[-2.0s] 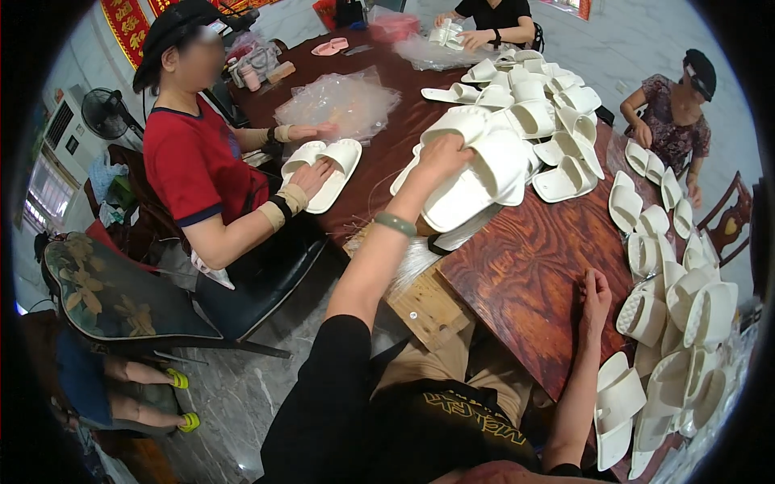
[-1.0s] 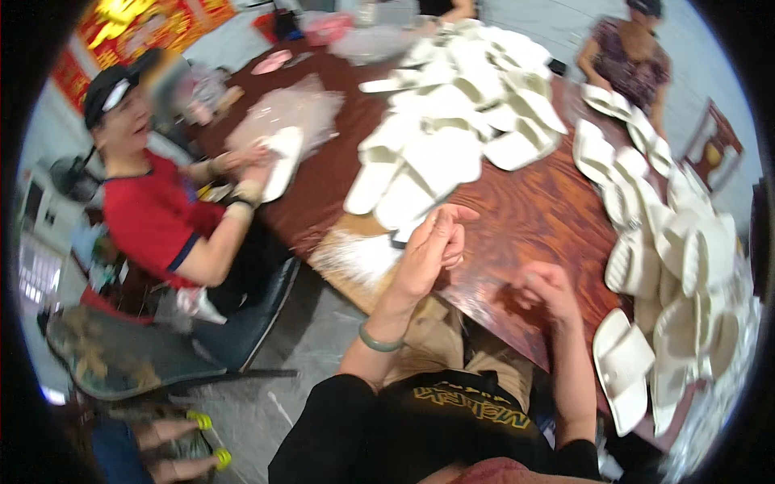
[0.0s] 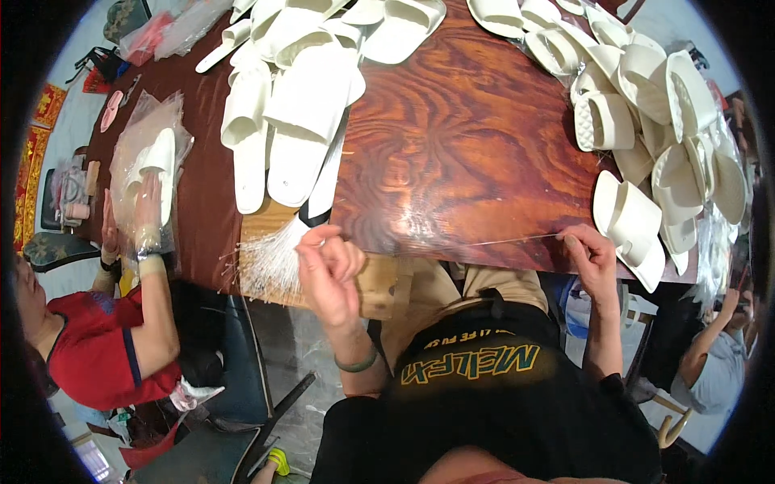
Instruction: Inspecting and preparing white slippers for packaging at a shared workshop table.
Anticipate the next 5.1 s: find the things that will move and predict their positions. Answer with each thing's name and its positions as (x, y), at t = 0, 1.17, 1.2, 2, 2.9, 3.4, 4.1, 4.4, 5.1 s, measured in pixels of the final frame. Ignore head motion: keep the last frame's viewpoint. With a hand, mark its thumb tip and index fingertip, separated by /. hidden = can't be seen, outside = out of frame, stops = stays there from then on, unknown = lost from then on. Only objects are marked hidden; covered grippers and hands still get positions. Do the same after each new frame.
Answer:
white slipper: (645, 82) (645, 82) (645, 82) (645, 82) (645, 82) (633, 92) (418, 191) (419, 182) (447, 170)
white slipper: (690, 94) hidden hidden hidden (713, 183) (694, 179) (517, 190) (503, 179) (533, 150)
thin clear plastic tie string: (454, 243) hidden hidden hidden (505, 257) (515, 260) hidden hidden (465, 235)
left hand: (292, 249)/(332, 225) (327, 251)/(348, 237) (333, 251)/(351, 238) (335, 234)/(361, 216) (483, 239)/(494, 243) (507, 261)/(513, 267) (390, 171)/(371, 154) (403, 137)/(385, 122) (431, 227)/(418, 161)
right hand: (562, 240)/(557, 242) (680, 224)/(689, 206) (696, 217)/(706, 196) (661, 86)/(658, 75) (714, 150)/(715, 149) (689, 124)/(685, 126) (506, 237)/(485, 210) (503, 140)/(491, 110) (470, 252)/(466, 225)

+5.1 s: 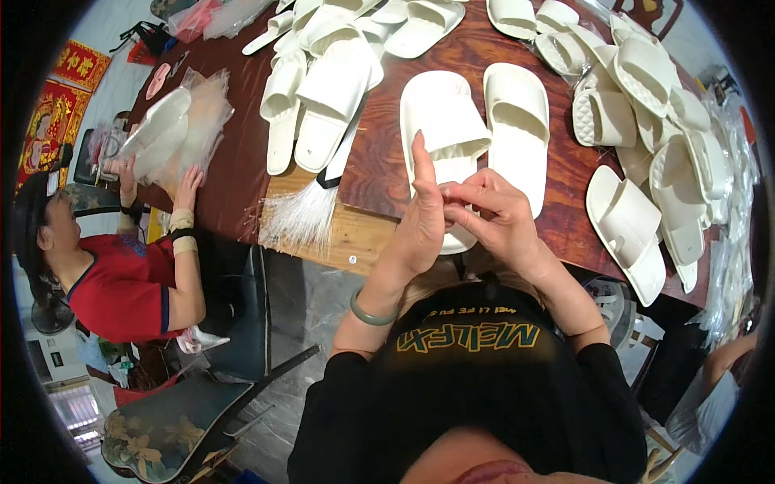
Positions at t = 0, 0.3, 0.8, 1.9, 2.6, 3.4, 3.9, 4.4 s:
thin clear plastic tie string: (444, 197) (458, 195) (468, 189) (434, 158) (435, 128) (503, 132) (503, 95) (510, 92)
left hand: (405, 177)/(415, 136) (461, 230)/(476, 227) (444, 178)/(463, 183) (408, 162)/(412, 158) (421, 46)/(424, 57) (490, 63)/(484, 73) (498, 66)/(495, 78) (499, 70)/(500, 72)
right hand: (450, 215)/(447, 189) (464, 173)/(463, 170) (485, 201)/(479, 183) (465, 186)/(458, 171) (463, 208)/(452, 196) (526, 199)/(518, 210) (515, 129)/(517, 135) (520, 128)/(520, 126)

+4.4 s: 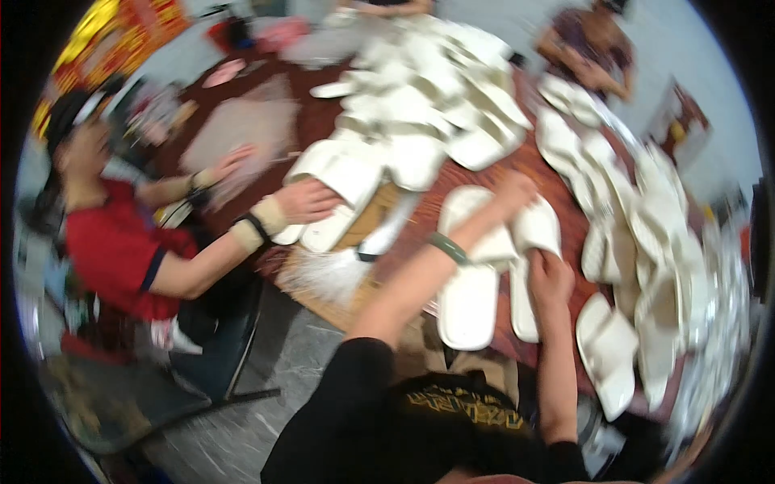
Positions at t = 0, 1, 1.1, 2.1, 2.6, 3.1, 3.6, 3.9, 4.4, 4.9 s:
white slipper: (536, 257) (524, 270) stops
thin clear plastic tie string: (538, 220) (521, 192) (522, 189) (517, 186) (516, 185) (506, 186) (509, 184) (510, 184) (520, 190) (526, 195)
left hand: (534, 197)/(535, 199) (503, 175)/(510, 179) (499, 178)/(509, 181) (506, 178)/(513, 173) (501, 172)/(506, 171) (495, 175)/(501, 172) (502, 185)/(508, 180) (504, 184)/(510, 179) (514, 190)/(516, 189) (517, 193)/(515, 194)
right hand: (538, 254)/(538, 251) (535, 182)/(530, 179) (540, 182)/(535, 173) (524, 191)/(519, 188) (526, 189)/(522, 186) (519, 195)/(516, 190) (518, 191)/(516, 186) (517, 191)/(516, 186) (525, 194)/(522, 191) (529, 196)/(526, 195)

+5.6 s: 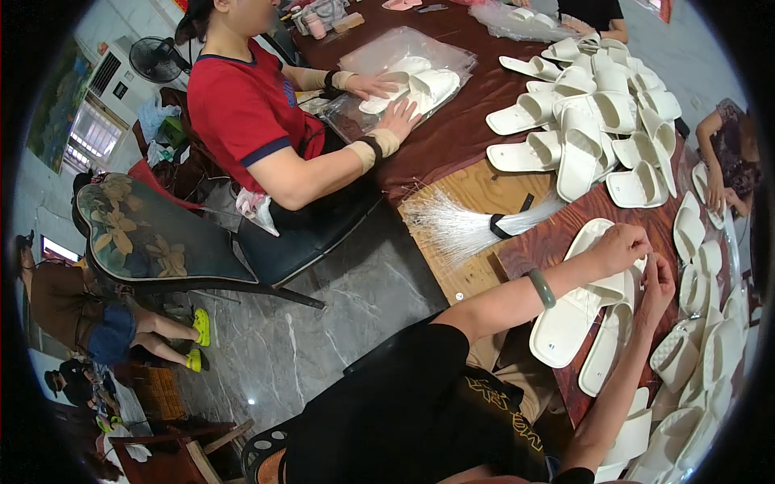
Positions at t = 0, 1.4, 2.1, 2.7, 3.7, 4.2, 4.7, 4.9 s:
white slipper: (576, 296) (579, 272) (499, 131) (488, 141) stops
white slipper: (614, 327) (613, 316) (517, 171) (528, 174) stops
thin clear plastic tie string: (648, 254) (660, 269) hidden hidden hidden hidden hidden hidden
left hand: (646, 248)/(640, 250) (615, 291)/(600, 285) (514, 155)/(505, 145) (575, 320)/(579, 303) (561, 346)/(565, 332) (570, 358)/(572, 349) (534, 377)/(540, 383) (495, 332)/(513, 349)
right hand: (652, 257)/(650, 255) (682, 258)/(678, 246) unknown

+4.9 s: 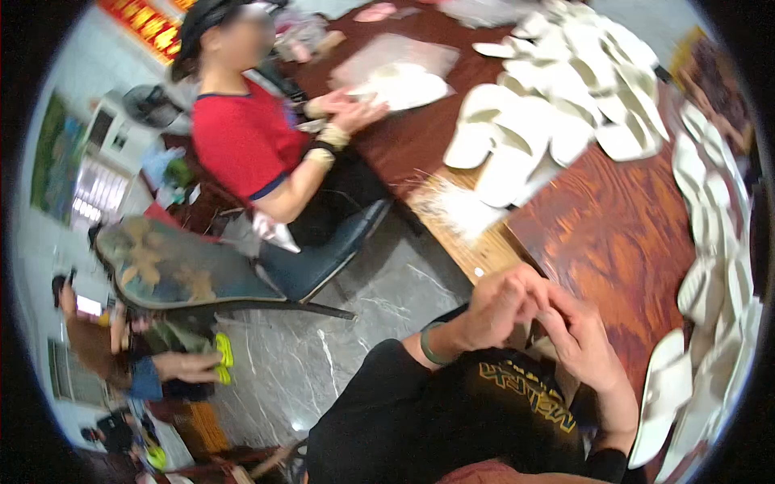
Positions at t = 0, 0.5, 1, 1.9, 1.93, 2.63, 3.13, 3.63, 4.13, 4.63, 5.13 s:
white slipper: (745, 277) (745, 277) (746, 282) (689, 267) (683, 264) (575, 260) (614, 287) (615, 262) (582, 299) (614, 281) (620, 281)
white slipper: hidden hidden hidden (724, 377) (723, 378) (642, 277) (635, 221) (636, 202) (618, 237) (603, 217) (602, 220)
left hand: (510, 283)/(533, 303) (605, 330)/(603, 331) unknown
right hand: (540, 311)/(532, 286) (579, 417)/(574, 410) (632, 460)/(632, 454) unknown

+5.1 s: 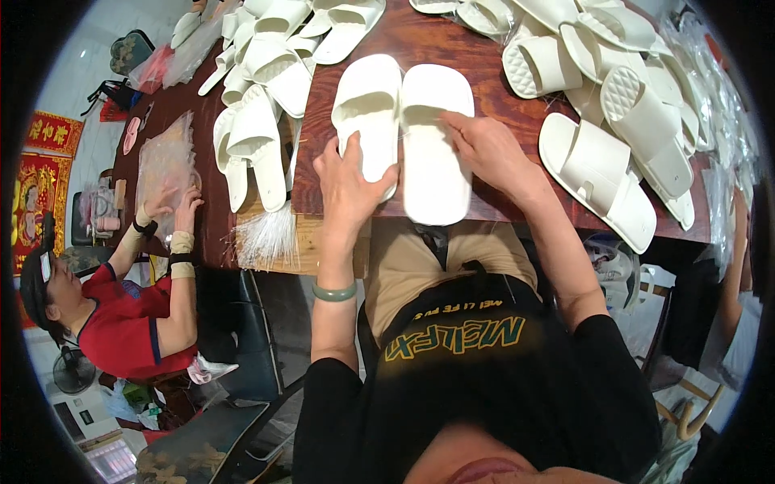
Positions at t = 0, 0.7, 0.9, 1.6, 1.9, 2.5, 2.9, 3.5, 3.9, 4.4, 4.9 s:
white slipper: (436, 143) (459, 116) (459, 116) (459, 116) (459, 116) (459, 116) (459, 116) (441, 108) (463, 124) (472, 125) (477, 123)
white slipper: (367, 119) (374, 142) (374, 142) (376, 143) (385, 142) stops
thin clear plastic tie string: hidden (420, 178) (429, 179) (368, 126) (380, 121) (419, 103) (425, 109) (430, 106) (433, 104) (447, 90) (441, 72)
left hand: (393, 173)/(357, 132) (410, 163)/(418, 169) (400, 146)/(402, 158) (334, 89)/(339, 102) (355, 77)/(346, 99) (358, 83)/(355, 89) (354, 81)/(352, 87) (347, 56)/(344, 61) (442, 66)/(443, 71) (434, 69)/(436, 73) (424, 60)/(425, 62)
right hand: (451, 134)/(441, 123) (433, 196)/(430, 196) (453, 213)/(451, 221) (390, 128)/(375, 134) (392, 123)/(378, 131) (470, 135)/(457, 143) (473, 163)/(464, 158) (456, 179)/(424, 160) (461, 171)/(442, 149) (465, 135)/(451, 124) (467, 132)/(453, 124)

